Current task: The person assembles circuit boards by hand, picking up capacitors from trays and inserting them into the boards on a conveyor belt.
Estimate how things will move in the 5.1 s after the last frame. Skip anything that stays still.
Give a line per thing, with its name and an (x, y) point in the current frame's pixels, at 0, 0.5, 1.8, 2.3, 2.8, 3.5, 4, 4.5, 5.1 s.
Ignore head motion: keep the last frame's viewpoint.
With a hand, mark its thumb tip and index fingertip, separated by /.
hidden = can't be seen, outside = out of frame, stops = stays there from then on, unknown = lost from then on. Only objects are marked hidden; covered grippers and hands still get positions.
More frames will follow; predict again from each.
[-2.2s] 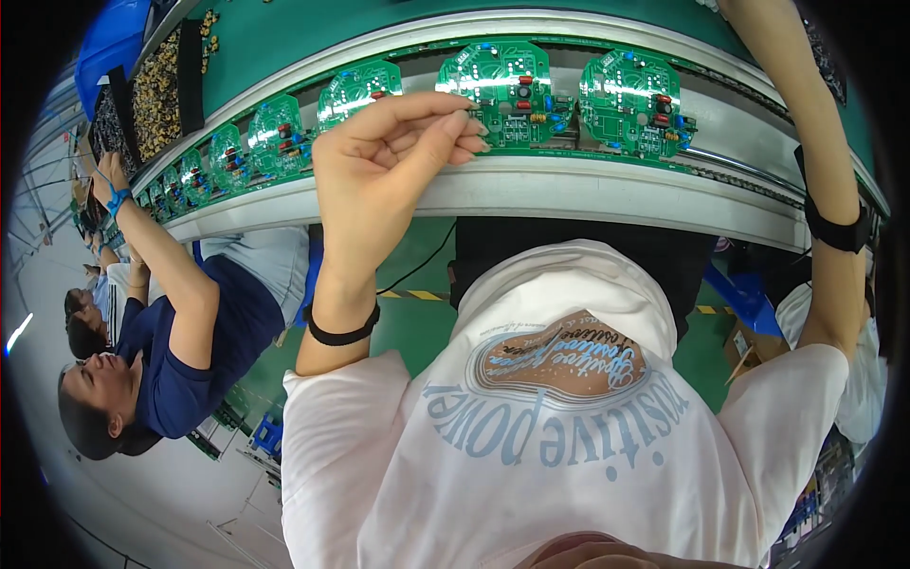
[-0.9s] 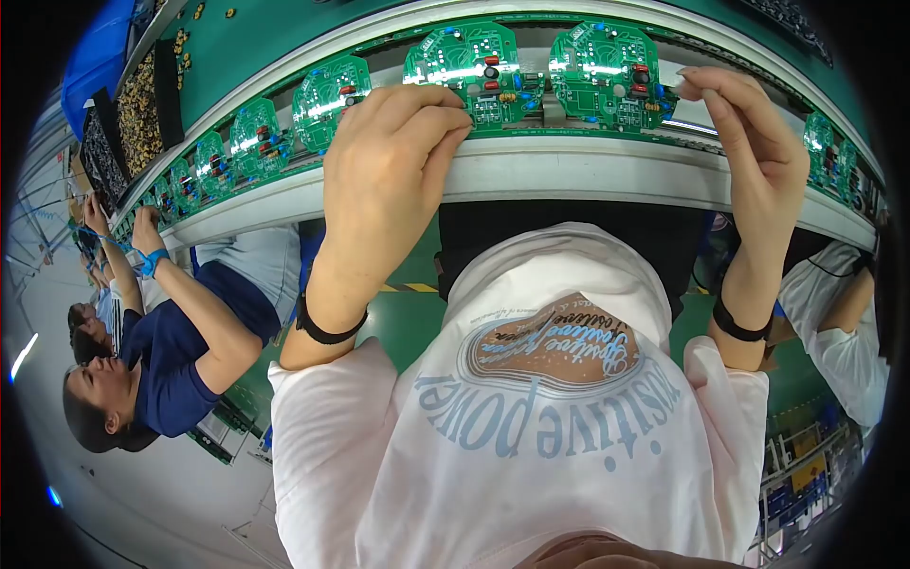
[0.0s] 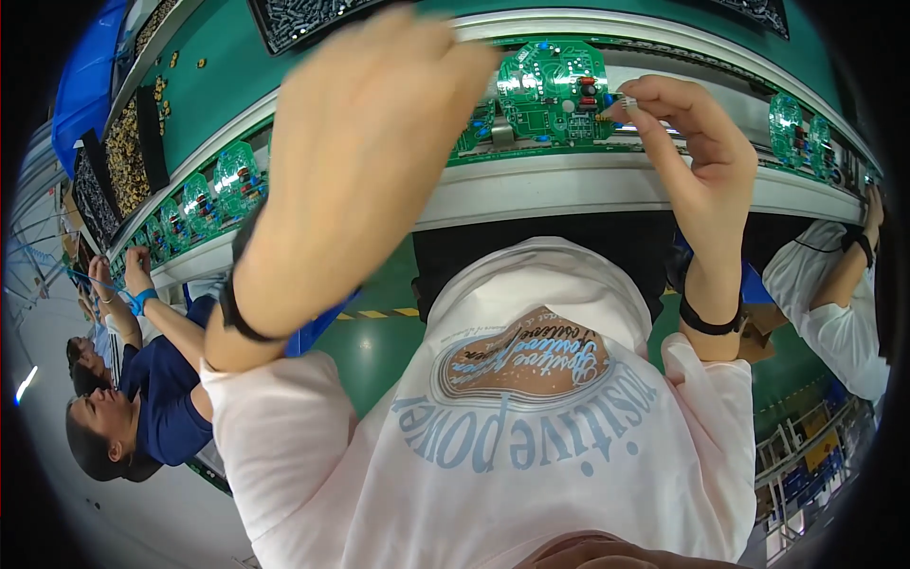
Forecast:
small white connector: (628, 104) (619, 102) (542, 82) (550, 95) stops
small white connector: hidden hidden (397, 97) (409, 114) hidden hidden hidden hidden hidden
small black capacitor: hidden hidden hidden hidden hidden outside (758, 44) (635, 96) (629, 112)
left hand: (450, 82)/(453, 65) outside (388, 111)/(391, 89) (398, 123)/(396, 106) (407, 133)/(413, 113) (560, 20)/(566, 0) outside unknown
right hand: (631, 116)/(624, 87) (626, 118)/(625, 91) (559, 96)/(551, 79) unknown

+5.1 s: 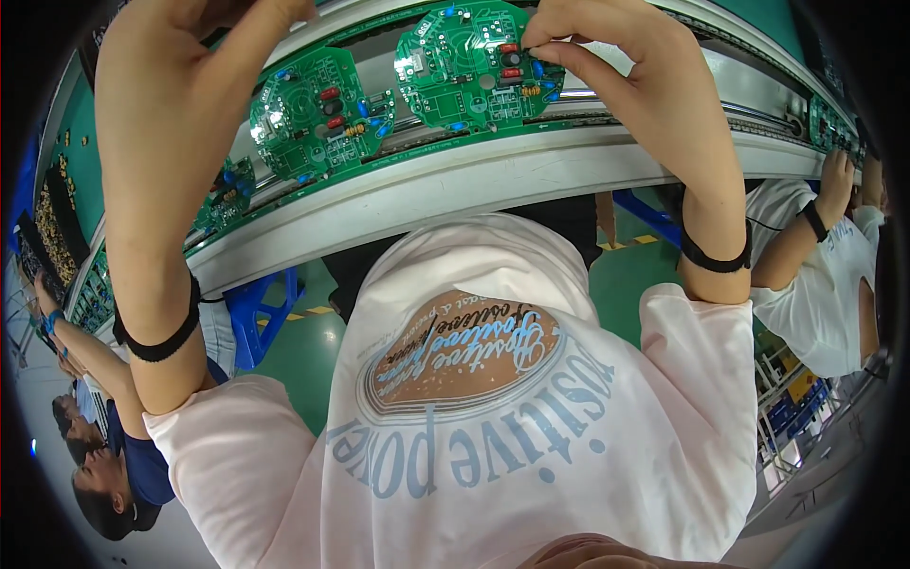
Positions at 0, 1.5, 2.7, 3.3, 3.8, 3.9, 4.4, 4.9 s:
green circuit board: (310, 114) (310, 114) (310, 114) (601, 45) hidden hidden hidden hidden
left hand: outside (346, 79)/(340, 62) (345, 92)/(371, 60) unknown
right hand: (547, 55)/(539, 36) (506, 89)/(481, 67) (421, 77)/(404, 51) (669, 37)/(656, 15) outside outside unknown

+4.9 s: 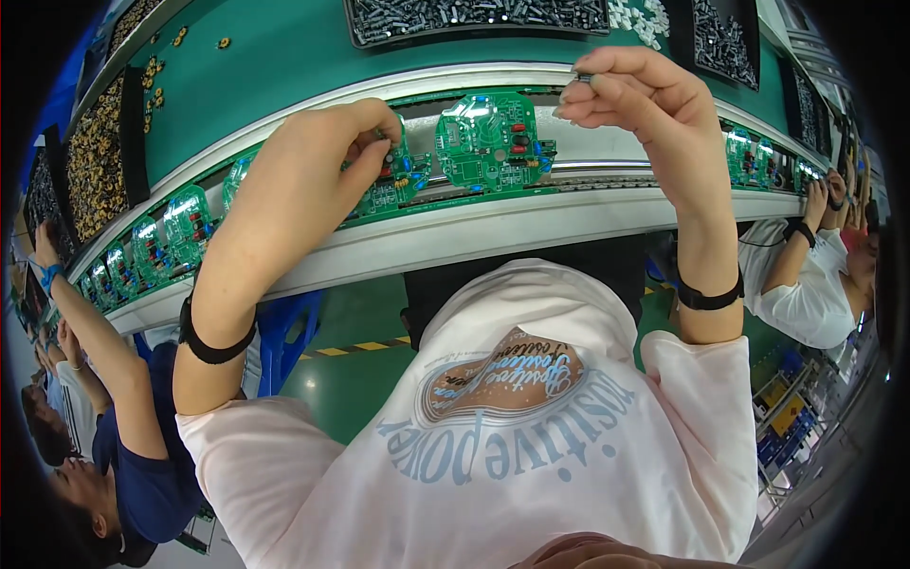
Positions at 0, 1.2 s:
dark cylindrical capacitor: (583, 77) (518, 107)
dark cylindrical capacitor: (387, 139) (387, 113)
left hand: (371, 154)/(384, 138) (353, 117)/(373, 102)
right hand: (606, 83)/(578, 67) (529, 114)/(529, 98)

